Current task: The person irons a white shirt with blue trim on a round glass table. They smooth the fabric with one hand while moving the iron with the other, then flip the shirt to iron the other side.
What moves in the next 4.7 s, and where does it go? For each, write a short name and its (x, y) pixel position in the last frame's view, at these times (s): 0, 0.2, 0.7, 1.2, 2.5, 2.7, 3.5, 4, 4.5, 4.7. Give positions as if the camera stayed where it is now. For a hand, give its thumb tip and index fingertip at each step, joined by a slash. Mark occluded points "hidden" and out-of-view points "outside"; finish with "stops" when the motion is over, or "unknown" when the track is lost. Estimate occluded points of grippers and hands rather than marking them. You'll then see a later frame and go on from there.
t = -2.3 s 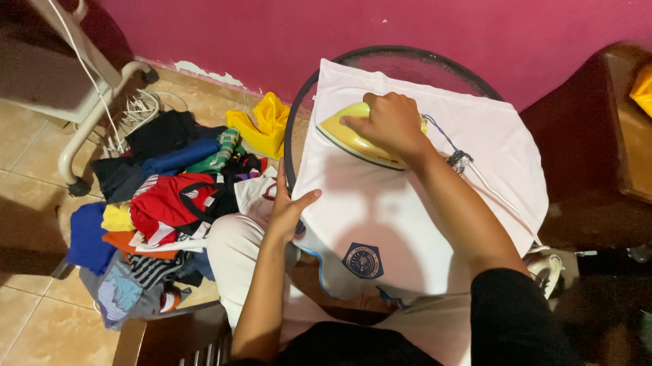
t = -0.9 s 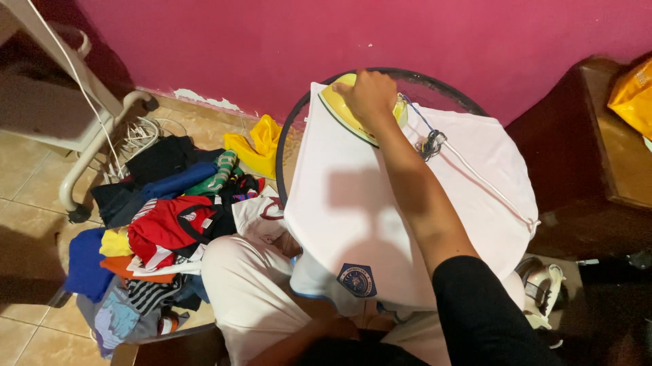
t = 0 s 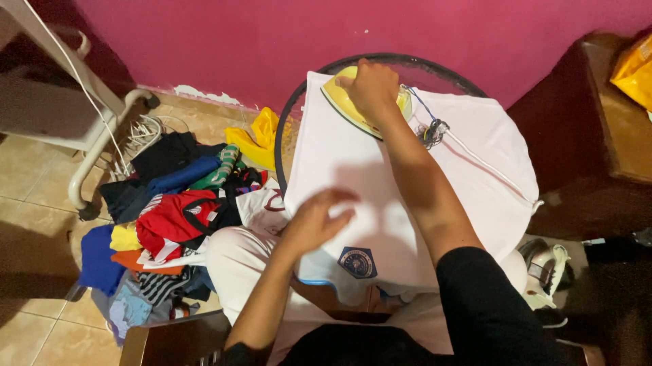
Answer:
yellow clothes iron: (364, 102) (361, 131) (364, 126) (409, 138) (404, 159) (446, 156) (442, 121) (441, 113) (468, 166) (473, 156)
left hand: (352, 212)/(357, 199) (346, 181)/(327, 152) (334, 148)/(321, 138) (321, 137)/(301, 117) (322, 114)/(301, 98) (322, 114)/(301, 98) (316, 116)/(299, 97) (314, 117)/(299, 100) stops
right hand: (335, 79)/(362, 82) (339, 113)/(361, 104) (351, 103)/(368, 90) (421, 152)/(432, 115) (415, 163)/(426, 134) (454, 154)/(469, 133) (452, 118)/(465, 95) (449, 117)/(463, 89) (486, 171)/(500, 148) (483, 163)/(503, 137)

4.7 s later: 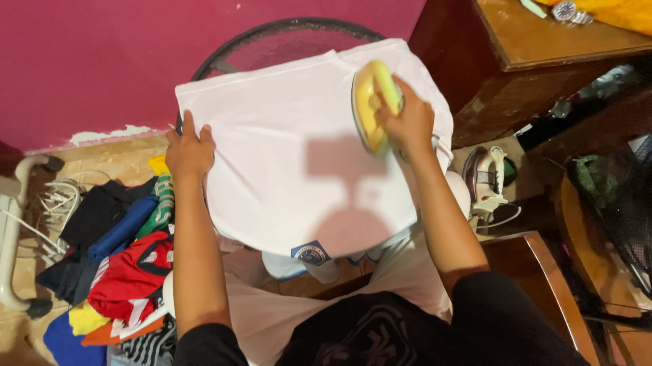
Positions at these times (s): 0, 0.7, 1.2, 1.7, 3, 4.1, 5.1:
yellow clothes iron: (374, 106) (368, 116) (384, 90) (387, 85) (378, 149) (362, 86) (395, 126)
left hand: (204, 127)/(186, 115) (204, 128)/(187, 115) (200, 130)/(186, 117) (199, 129)/(186, 116) (402, 55)/(399, 54) (294, 104)/(270, 86) (292, 106)/(267, 87)
right hand: (384, 110)/(394, 77) (378, 121)/(384, 87) (390, 85)/(401, 60) (394, 80)/(403, 52) (386, 156)/(393, 125) (372, 85)/(372, 52) (404, 131)/(414, 102)

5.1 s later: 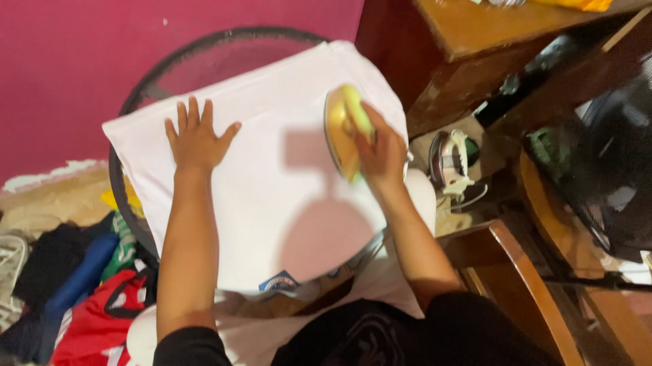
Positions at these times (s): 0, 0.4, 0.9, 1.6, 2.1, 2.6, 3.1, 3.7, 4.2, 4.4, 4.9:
yellow clothes iron: (347, 131) (351, 129) (363, 108) (354, 73) (350, 81) (354, 83) (351, 76) (349, 95) (361, 148) (362, 142) (357, 101)
white shirt with blue trim: (265, 173) (265, 173) (261, 172) (269, 174) (263, 174) (263, 174) (263, 174) (263, 174) (258, 178) (249, 182) (242, 177)
left hand: (236, 122)/(207, 104) (235, 123)/(205, 101) (234, 121)/(205, 103) (232, 133)/(200, 115) (230, 132)/(199, 116) (228, 134)/(198, 116) (227, 133)/(197, 116) (228, 133)/(197, 116) (331, 66)/(335, 56) (349, 57)/(333, 34) (354, 42)/(341, 36)
right hand: (357, 134)/(362, 103) (356, 132)/(363, 104) (369, 111)/(377, 78) (355, 72)/(364, 40) (349, 81)/(359, 44) (359, 77)/(369, 47) (357, 70)/(366, 40) (352, 85)/(362, 58) (367, 157)/(376, 123) (364, 153)/(379, 117) (341, 118)/(369, 77)

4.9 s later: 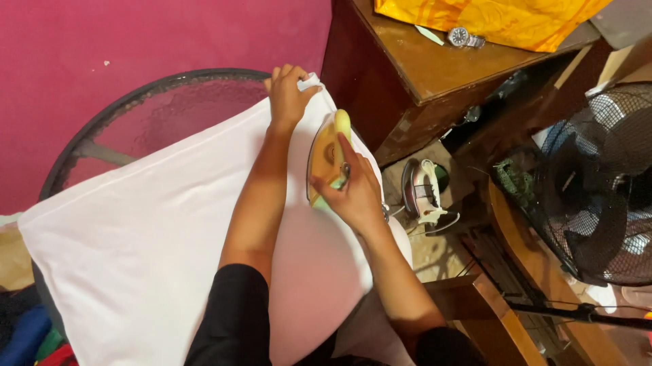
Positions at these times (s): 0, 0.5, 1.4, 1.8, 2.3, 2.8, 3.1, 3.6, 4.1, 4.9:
yellow clothes iron: (329, 160) (327, 162) (336, 183) (325, 146) (317, 142) (317, 130) (311, 136) (325, 143) (315, 123) (279, 145)
white shirt with blue trim: (204, 239) (200, 235) (202, 235) (201, 236) (204, 235) (205, 239) (205, 239) (205, 239) (205, 239) (241, 262)
left hand: (321, 87)/(307, 81) (316, 89)/(305, 81) (306, 88)/(304, 77) (292, 85)/(293, 69) (289, 84)/(292, 70) (265, 64)/(271, 59) (258, 62)/(265, 58) (253, 59)/(263, 56) (253, 46)/(265, 42) (172, 210)/(126, 192)
right hand: (313, 180)/(341, 134) (294, 199)/(326, 141) (311, 214)/(335, 167) (330, 175)/(338, 124) (323, 157)/(323, 117) (328, 142)/(330, 106) (321, 146)/(321, 107) (339, 157)/(342, 122) (329, 132)/(329, 97) (288, 150)/(278, 110)

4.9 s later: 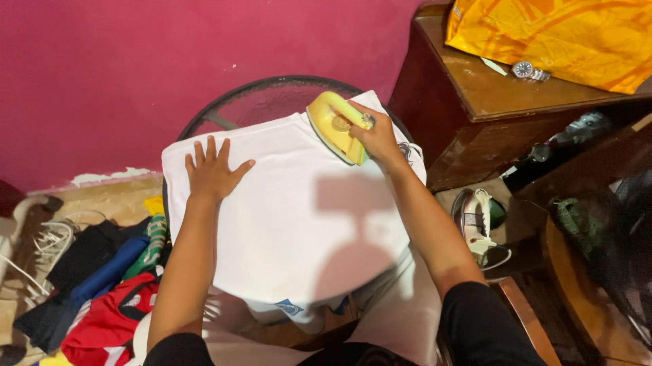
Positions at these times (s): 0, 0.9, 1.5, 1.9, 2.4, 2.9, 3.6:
yellow clothes iron: (339, 127) (332, 130) (301, 166) (308, 153) (286, 144) (265, 147) (248, 136)
left hand: (252, 159)/(226, 143) (248, 159)/(220, 143) (233, 156)/(219, 143) (231, 157)/(217, 142) (210, 153)/(205, 140) (190, 156)/(179, 136) (179, 152)/(169, 136)
right hand: (345, 132)/(345, 101) (345, 132)/(342, 103) (318, 166)/(309, 138) (325, 152)/(316, 127) (304, 147)/(297, 120) (283, 146)/(272, 119) (264, 137)/(251, 111)

